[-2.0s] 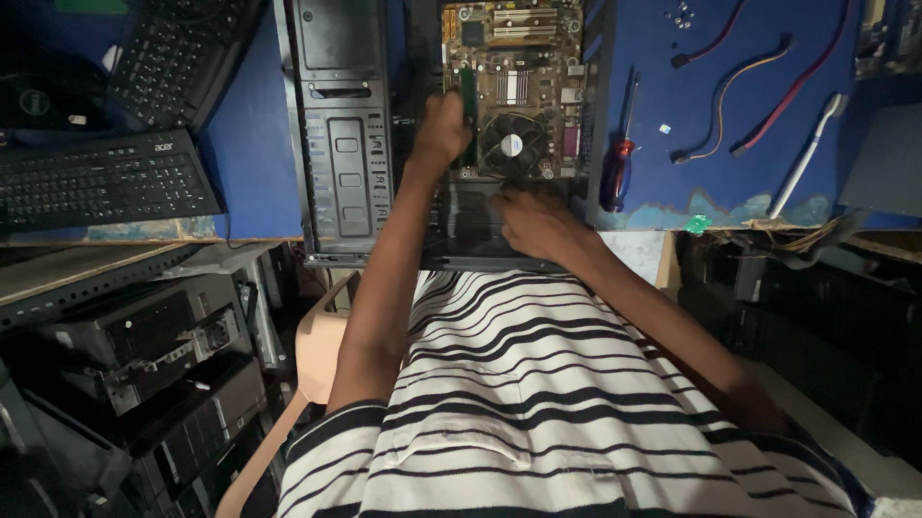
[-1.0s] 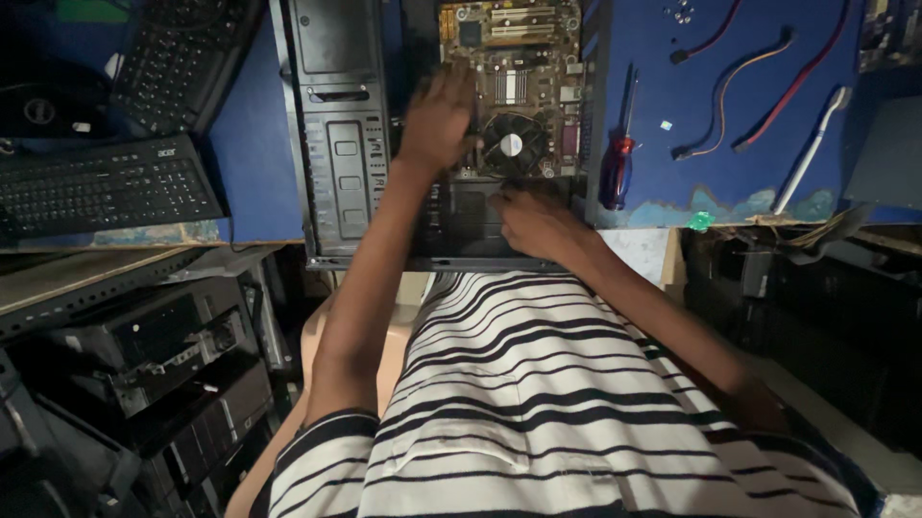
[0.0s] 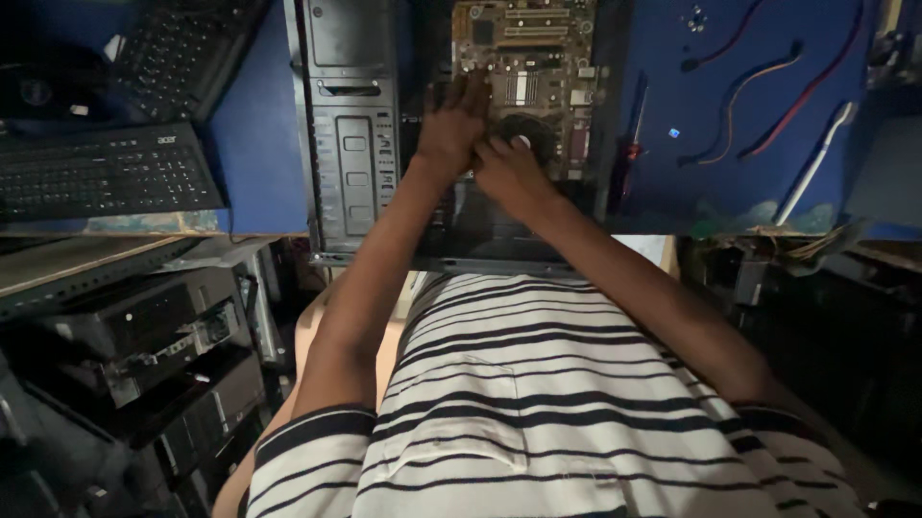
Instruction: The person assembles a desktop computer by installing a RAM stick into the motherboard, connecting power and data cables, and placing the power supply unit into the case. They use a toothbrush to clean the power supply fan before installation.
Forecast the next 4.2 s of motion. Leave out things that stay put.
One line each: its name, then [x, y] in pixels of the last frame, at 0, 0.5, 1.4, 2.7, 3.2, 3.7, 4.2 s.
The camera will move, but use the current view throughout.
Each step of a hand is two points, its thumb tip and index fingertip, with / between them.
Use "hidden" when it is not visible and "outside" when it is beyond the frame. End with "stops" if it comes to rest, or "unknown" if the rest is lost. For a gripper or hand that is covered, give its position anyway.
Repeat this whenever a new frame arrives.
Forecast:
left hand: [471, 147]/[487, 83] [471, 138]/[490, 82] [470, 132]/[486, 79] [471, 84]/[468, 59] [475, 82]/[465, 49] [478, 84]/[475, 70] [476, 82]/[473, 71]
right hand: [496, 181]/[483, 171] [496, 169]/[486, 151] [483, 165]/[482, 138] [525, 204]/[537, 193] [523, 202]/[536, 186] [531, 192]/[541, 184] [532, 197]/[547, 196]

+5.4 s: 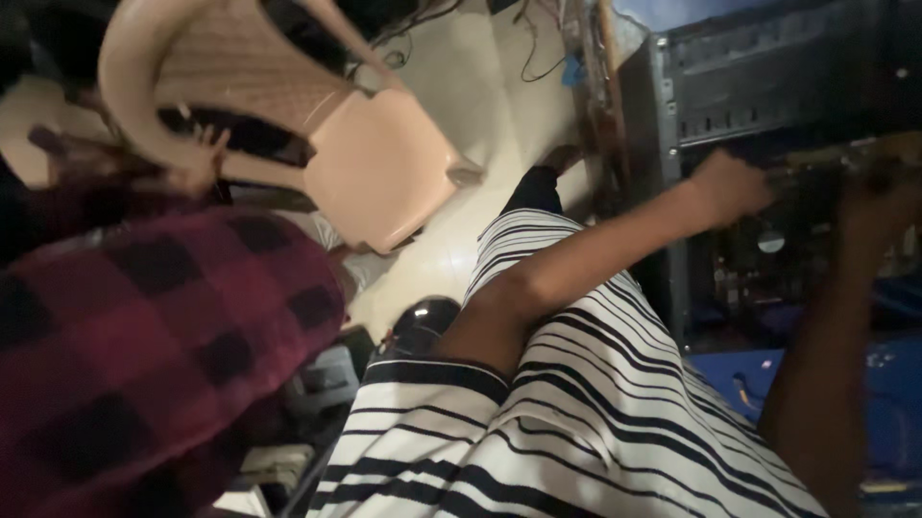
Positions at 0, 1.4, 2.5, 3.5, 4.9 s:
left hand: [737, 203]/[749, 201] [753, 153]/[758, 142] [679, 181]/[689, 186] [771, 148]/[819, 125] [759, 143]/[774, 131]
right hand: [865, 163]/[871, 160] [799, 152]/[805, 150] [833, 255]/[863, 245] [838, 267]/[852, 261] [863, 393]/[883, 389]

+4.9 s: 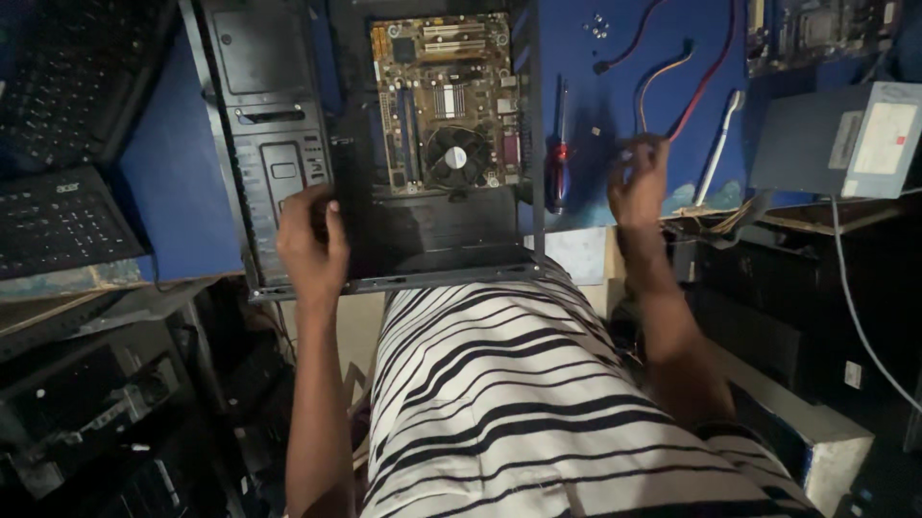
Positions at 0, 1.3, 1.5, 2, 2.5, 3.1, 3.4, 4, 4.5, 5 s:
orange SATA cable: [641, 95] [470, 139] [391, 168] [371, 279] [390, 246] [356, 161] [347, 106] [262, 7] [266, 22] [259, 23]
left hand: [329, 203]/[323, 190] [416, 299]/[418, 282] [371, 318]/[373, 305] [275, 314]/[269, 306] [453, 331]/[466, 263] [464, 217]/[454, 198] [440, 152]/[433, 142] [343, 45]/[337, 53] [347, 47]/[340, 63] [340, 48]/[332, 53]
right hand: [624, 157]/[625, 142] [448, 271]/[449, 273] [419, 291]/[397, 281] [402, 274]/[416, 238] [449, 309]/[456, 291] [479, 201]/[483, 192] [463, 161]/[464, 149] [452, 206]/[449, 184] stops

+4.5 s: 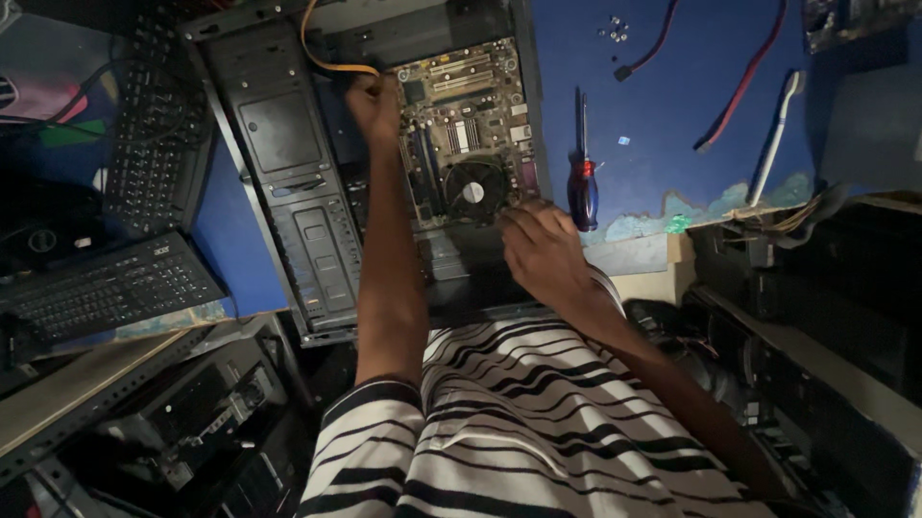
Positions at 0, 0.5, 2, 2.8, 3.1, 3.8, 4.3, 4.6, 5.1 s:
orange SATA cable: [313, 59] [307, 60] [317, 81] [315, 87] [312, 100] [314, 91] [329, 69] [338, 81] [333, 69]

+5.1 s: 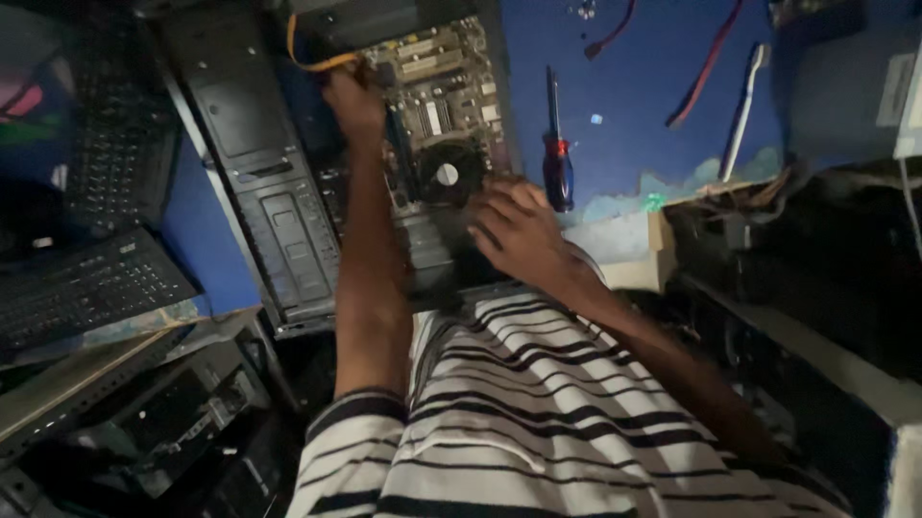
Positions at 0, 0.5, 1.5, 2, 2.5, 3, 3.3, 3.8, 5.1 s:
orange SATA cable: [300, 65] [260, 79] stops
red SATA cable: [735, 11] outside outside [791, 39] [590, 58] [507, 69] [173, 140] [299, 500] [315, 190]
left hand: [368, 68]/[356, 67] [449, 213]/[441, 202] [563, 162]/[509, 88] [478, 176]/[579, 187] [395, 207]/[486, 210] [369, 234]/[452, 235] [207, 301]/[192, 266] [371, 346]/[340, 341] [343, 85]/[337, 75]
right hand: [475, 233]/[471, 212] [668, 95]/[697, 104] [807, 209]/[817, 197] [656, 312]/[646, 285] [585, 330]/[573, 299] [558, 332]/[552, 311] [488, 311]/[472, 278] [383, 350]/[366, 338] [452, 232]/[456, 226]

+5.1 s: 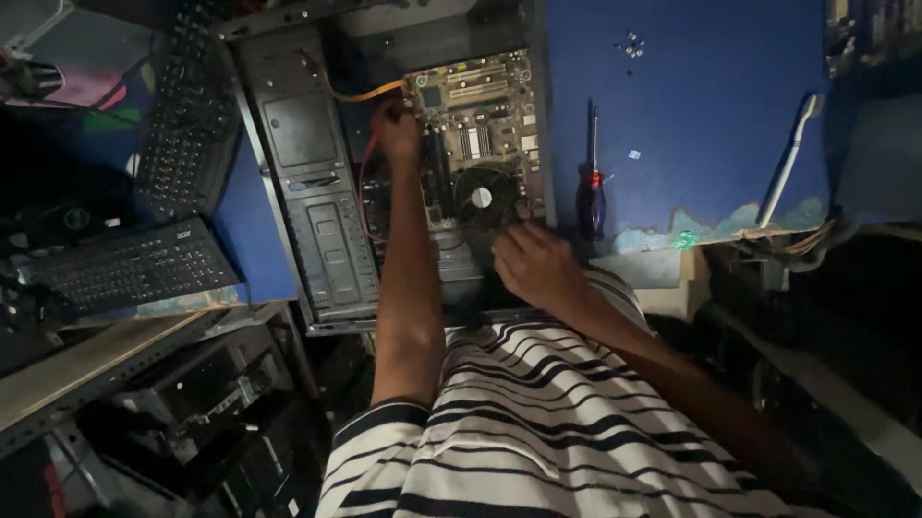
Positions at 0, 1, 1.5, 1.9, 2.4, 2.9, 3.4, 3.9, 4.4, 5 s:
orange SATA cable: [346, 98] [346, 98] [346, 98] [346, 98] [346, 98] [346, 98] [351, 70] [445, 12] [453, 5] [392, 35]
red SATA cable: [362, 194] [383, 210] [400, 189] [356, 208] [454, 118] outside [540, 43] stops
left hand: [403, 98]/[398, 88] [418, 100]/[406, 103] [437, 108]/[408, 105] [388, 167]/[353, 145] [512, 10]/outside [558, 66]/[568, 25] [381, 64]/[374, 51] [434, 38]/[434, 15] [447, 25]/outside [380, 160]/[369, 132]
right hand: [498, 255]/[504, 250] [503, 249]/[505, 245] [498, 246]/[502, 236] [499, 249]/[500, 236] [498, 248]/[501, 235] [505, 243]/[508, 235] [500, 241]/[498, 224] [505, 235]/[508, 222] [504, 231]/[511, 224] [790, 113]/[790, 105]

